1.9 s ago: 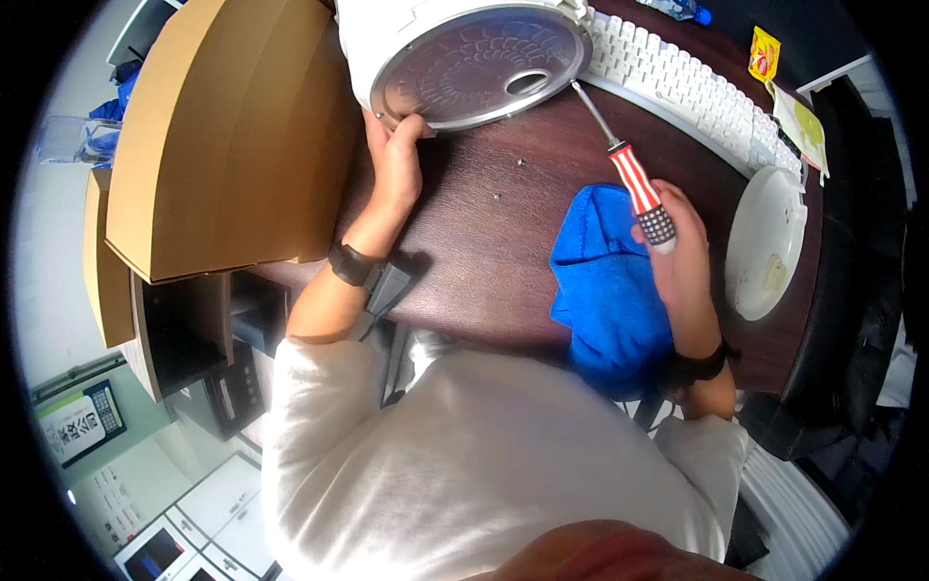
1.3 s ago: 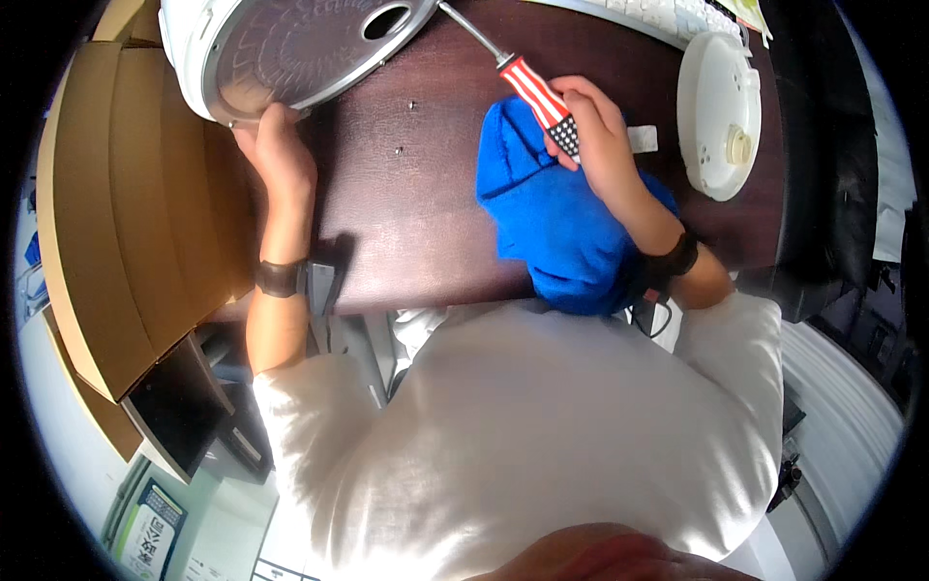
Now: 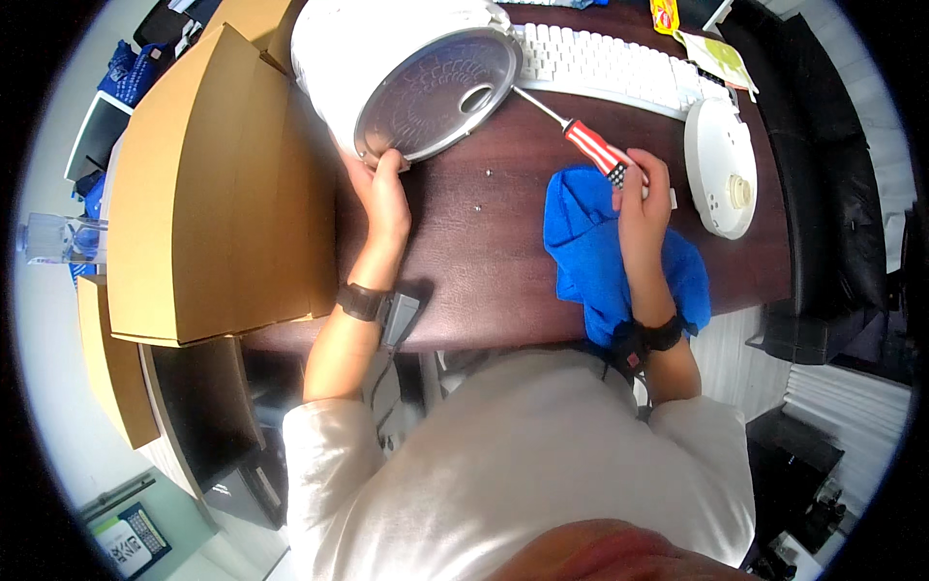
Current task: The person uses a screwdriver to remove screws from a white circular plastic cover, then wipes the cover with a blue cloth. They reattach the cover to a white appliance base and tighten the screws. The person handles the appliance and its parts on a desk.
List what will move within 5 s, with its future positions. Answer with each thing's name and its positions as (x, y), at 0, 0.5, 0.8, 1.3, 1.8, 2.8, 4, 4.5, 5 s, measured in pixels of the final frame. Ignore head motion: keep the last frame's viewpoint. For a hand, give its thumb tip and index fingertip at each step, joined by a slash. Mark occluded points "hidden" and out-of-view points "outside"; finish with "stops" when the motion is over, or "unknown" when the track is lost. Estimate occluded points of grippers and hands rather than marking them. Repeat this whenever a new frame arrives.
screwdriver with stars-and-stripes handle: (579, 137) (574, 148) (576, 148) (583, 164) (586, 158) (572, 163) (572, 164) (588, 157) (587, 153)
left hand: (394, 152)/(357, 117) (397, 156)/(367, 120) (393, 162)/(367, 129) (395, 173)/(385, 151) (400, 170)/(391, 148) (399, 169)/(388, 145) (399, 167)/(385, 140) (399, 170)/(391, 145) (400, 168)/(382, 139)
right hand: (629, 166)/(626, 154) (608, 175)/(603, 160) (610, 173)/(604, 160) (623, 181)/(611, 168) (629, 173)/(609, 169) (599, 177)/(598, 158) (585, 181)/(586, 159) (631, 172)/(607, 156) (626, 175)/(623, 164)

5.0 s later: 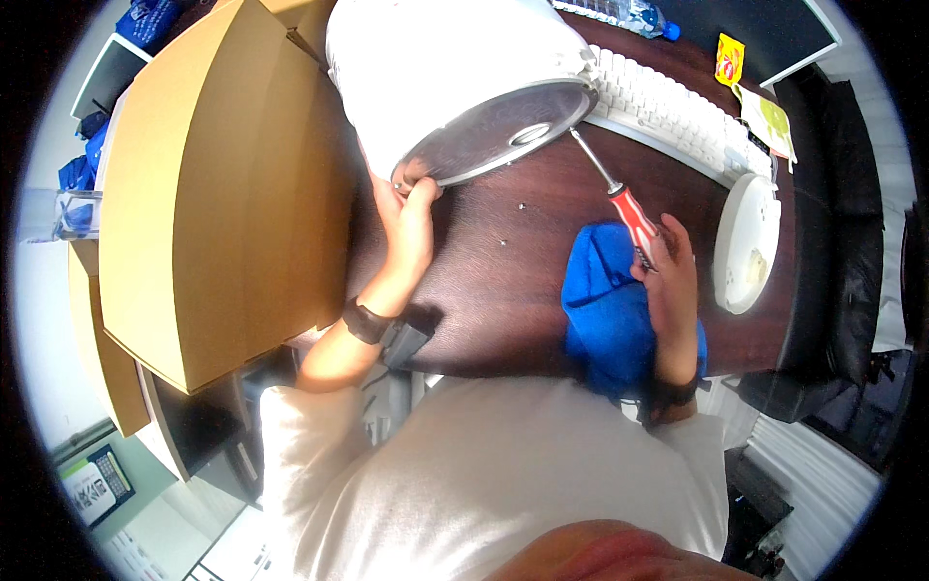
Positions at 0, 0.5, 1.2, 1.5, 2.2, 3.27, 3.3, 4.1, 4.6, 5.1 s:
screwdriver with stars-and-stripes handle: (623, 202) (594, 210) (615, 213) (617, 212) (612, 221) stops
left hand: (429, 183)/(413, 146) (428, 182)/(399, 140) (427, 181)/(412, 141) (424, 180)/(411, 139) (415, 175)/(411, 150) (418, 167)/(397, 128) (418, 168)/(397, 128) (419, 174)/(415, 150) stops
right hand: (656, 236)/(654, 220) (632, 238)/(626, 226) (620, 258)/(617, 249) (628, 259)/(621, 249) (621, 269)/(618, 250) (620, 272)/(616, 252) (622, 269)/(615, 252) (648, 242)/(617, 244) (647, 245)/(629, 241) (646, 243)/(627, 241)

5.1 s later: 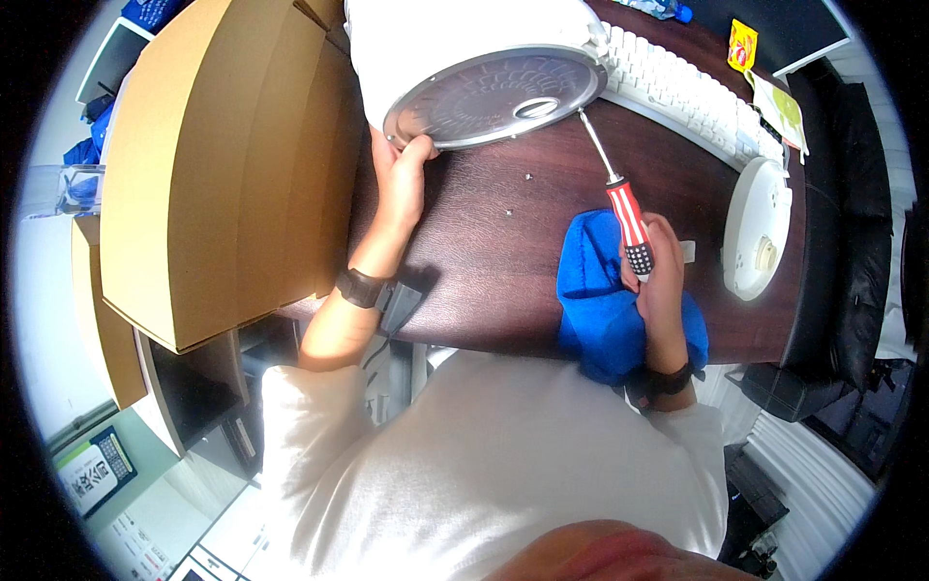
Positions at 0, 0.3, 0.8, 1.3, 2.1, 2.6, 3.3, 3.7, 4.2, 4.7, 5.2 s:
left hand: (424, 141)/(420, 112) (424, 142)/(420, 109) (423, 141)/(418, 112) (426, 140)/(420, 104) (426, 140)/(414, 99) stops
right hand: (655, 220)/(635, 218) (655, 220)/(636, 217) (650, 224)/(640, 220) (643, 239)/(641, 209) (659, 226)/(663, 203) (654, 230)/(628, 220) (663, 234)/(649, 222) (662, 239)/(636, 225) (662, 239)/(638, 222) (660, 238)/(656, 216) (648, 236)/(636, 214)

